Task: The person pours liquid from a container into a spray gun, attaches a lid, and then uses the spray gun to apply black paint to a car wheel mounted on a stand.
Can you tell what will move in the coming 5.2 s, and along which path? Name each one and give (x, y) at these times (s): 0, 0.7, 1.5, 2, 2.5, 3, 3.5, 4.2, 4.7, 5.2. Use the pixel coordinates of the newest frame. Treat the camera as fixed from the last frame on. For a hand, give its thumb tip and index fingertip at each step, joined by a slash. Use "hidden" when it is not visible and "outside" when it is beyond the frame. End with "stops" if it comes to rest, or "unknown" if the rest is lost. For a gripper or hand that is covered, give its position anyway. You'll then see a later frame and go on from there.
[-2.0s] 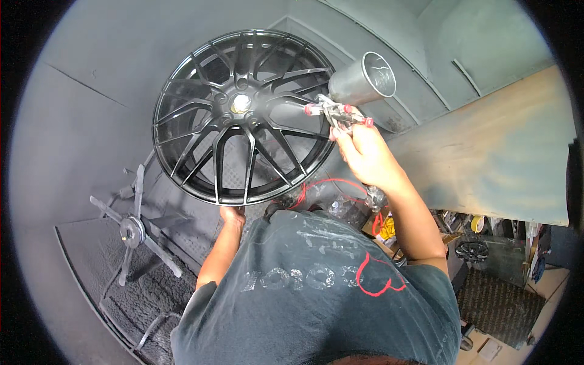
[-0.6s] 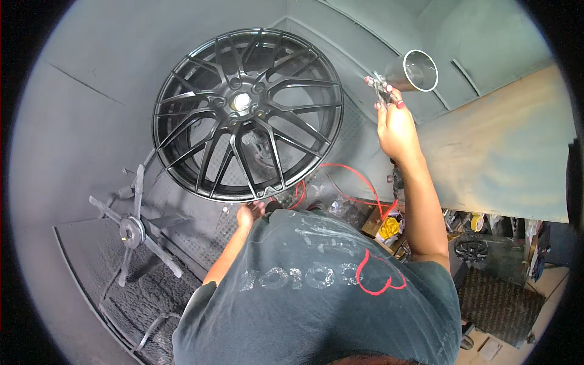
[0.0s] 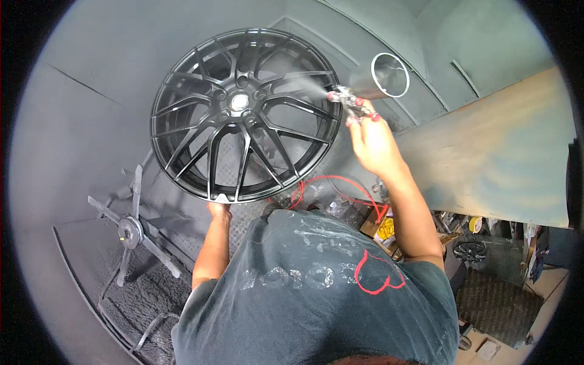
black car wheel: (242, 109) (244, 109) (243, 108) (246, 108) (247, 107) (243, 107) (250, 105) stops
metal spray gun with cup: (356, 99) (342, 106) (344, 108) (389, 96) (381, 110) (387, 146) (325, 180) (310, 141) (309, 178) (326, 142)
left hand: (214, 189)/(218, 186) (238, 194)/(244, 192) (206, 184)/(211, 181) (245, 197)/(251, 194) (219, 185)/(225, 183) (204, 179)/(208, 176) (243, 195)/(244, 193) (235, 193)/(239, 192) (271, 196)/(273, 194) (250, 196)/(253, 193)
right hand: (354, 121)/(348, 109) (341, 133)/(341, 143) (340, 131)/(341, 137) (378, 116)/(380, 108) (373, 131)/(373, 134) (386, 167)/(379, 163) (340, 207)/(333, 207) (318, 168)/(312, 162) (321, 202)/(312, 193) (332, 169)/(321, 152)

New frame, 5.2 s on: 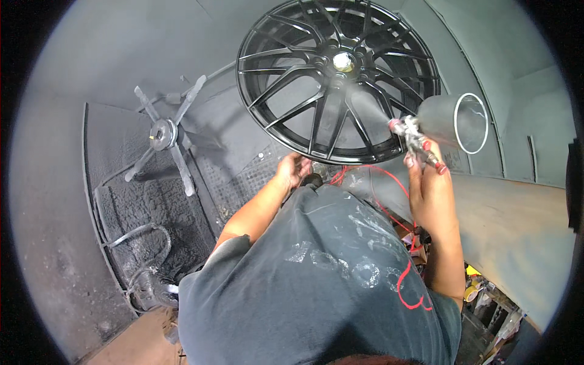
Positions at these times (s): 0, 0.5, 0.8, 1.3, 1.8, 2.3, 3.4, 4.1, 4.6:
metal spray gun with cup: (418, 135) (374, 165) (417, 133) (378, 169) (404, 148) (415, 130) (372, 171) (383, 156) (408, 130)
left hand: (299, 153)/(303, 152) (301, 155)/(306, 154) (306, 158)/(312, 161) (298, 154)/(301, 151) (309, 160)/(313, 161) (284, 144)/(285, 142) (294, 151)/(293, 147) (284, 143)/(285, 140) (306, 161)/(311, 160)
right hand: (411, 163)/(409, 142) (378, 193)/(372, 175) (411, 158)/(410, 140) (382, 198)/(376, 181) (401, 175)/(398, 160) (409, 159)/(408, 139) (378, 198)/(375, 188) (387, 186)/(383, 170) (402, 159)/(401, 138)

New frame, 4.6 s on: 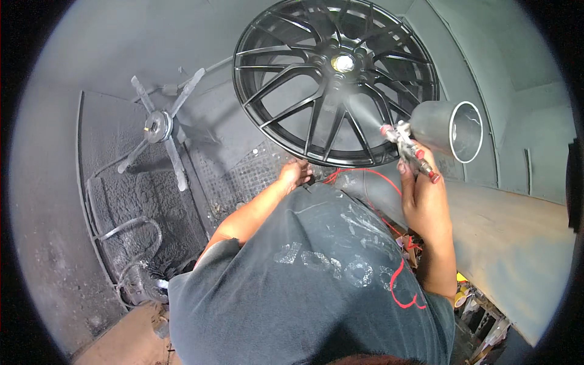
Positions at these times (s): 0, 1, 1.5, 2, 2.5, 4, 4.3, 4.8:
black car wheel: (340, 73) (339, 74) (341, 74) (343, 73) (339, 70) (349, 87) (344, 83) (342, 76)
metal spray gun with cup: (411, 141) (363, 171) (408, 145) (388, 159) (468, 168) (453, 70) (449, 112) (473, 114)
left hand: (302, 161)/(306, 160) (297, 162)/(302, 161) (308, 163)/(309, 163) (313, 163)/(315, 166) (303, 199)/(303, 199) (261, 78)/(266, 78) (262, 116)/(266, 114) (307, 172)/(306, 171)
right hand: (402, 168)/(403, 148) (365, 201)/(365, 194) (400, 173)/(400, 153) (383, 190)/(383, 170) (451, 178)/(447, 174) (439, 105)/(444, 106) (445, 141)/(446, 132) (465, 143)/(465, 120)

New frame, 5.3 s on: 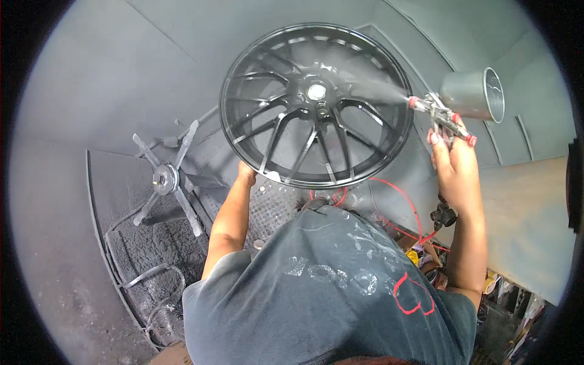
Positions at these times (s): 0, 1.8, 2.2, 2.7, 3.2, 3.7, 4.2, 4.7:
black car wheel: (317, 99) (313, 99) (317, 99) (325, 102) stops
metal spray gun with cup: (443, 111) (422, 193) (415, 139) (368, 27) (332, 16) (310, 4) outside (322, 4)
left hand: (253, 153)/(258, 153) (311, 190)/(313, 188) (302, 187)/(305, 189) (264, 168)/(270, 166) (260, 162)/(266, 160) (262, 161)/(265, 158) (269, 170)/(272, 165) (283, 182)/(286, 179)
right hand: (435, 140)/(434, 140) (420, 214)/(414, 216) (412, 166)/(403, 155) (364, 51)/(357, 53) (329, 34)/(340, 40) (309, 25)/(317, 37) (313, 14)/(326, 22) (317, 19)/(330, 22)

